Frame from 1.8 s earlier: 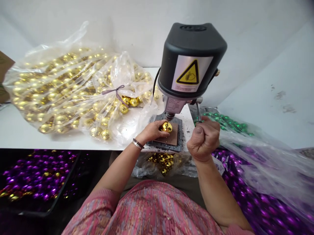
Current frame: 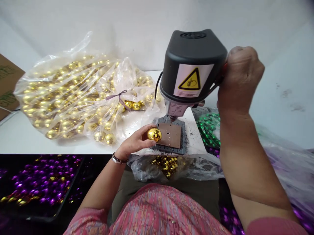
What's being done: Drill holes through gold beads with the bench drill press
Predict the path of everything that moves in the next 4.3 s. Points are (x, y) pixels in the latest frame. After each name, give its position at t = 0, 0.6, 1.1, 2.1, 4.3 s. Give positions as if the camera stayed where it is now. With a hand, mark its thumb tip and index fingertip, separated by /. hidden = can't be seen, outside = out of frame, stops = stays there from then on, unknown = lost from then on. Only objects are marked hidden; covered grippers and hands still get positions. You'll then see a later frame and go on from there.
gold bead: (154, 135) (165, 128) (169, 128) (171, 131) hidden
gold bead: (137, 105) (137, 105) (137, 105) (137, 105) (139, 117)
drill press feed lever with red knob: (216, 84) (213, 87) (212, 88) (207, 120) (215, 89)
left hand: (155, 142)/(155, 127) (166, 130)/(161, 125) (170, 131)/(167, 127) (172, 135)/(171, 130) (142, 121)/(137, 111)
right hand: (235, 47)/(231, 69) (235, 44)/(227, 63) (231, 43)/(229, 63) (203, 128)/(202, 128) (244, 55)/(220, 77)

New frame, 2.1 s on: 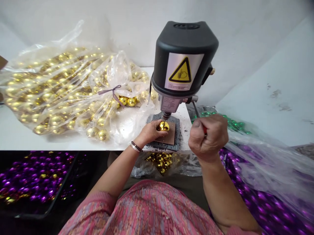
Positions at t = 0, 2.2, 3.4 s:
gold bead: (132, 101) (132, 113) (163, 127)
drill press feed lever with red knob: (198, 116) (207, 84) (208, 86)
left hand: (166, 132)/(165, 126) (136, 117)/(131, 107) (165, 133)/(165, 120)
right hand: (195, 124)/(194, 123) (235, 48)/(212, 72) (233, 43)/(223, 67)

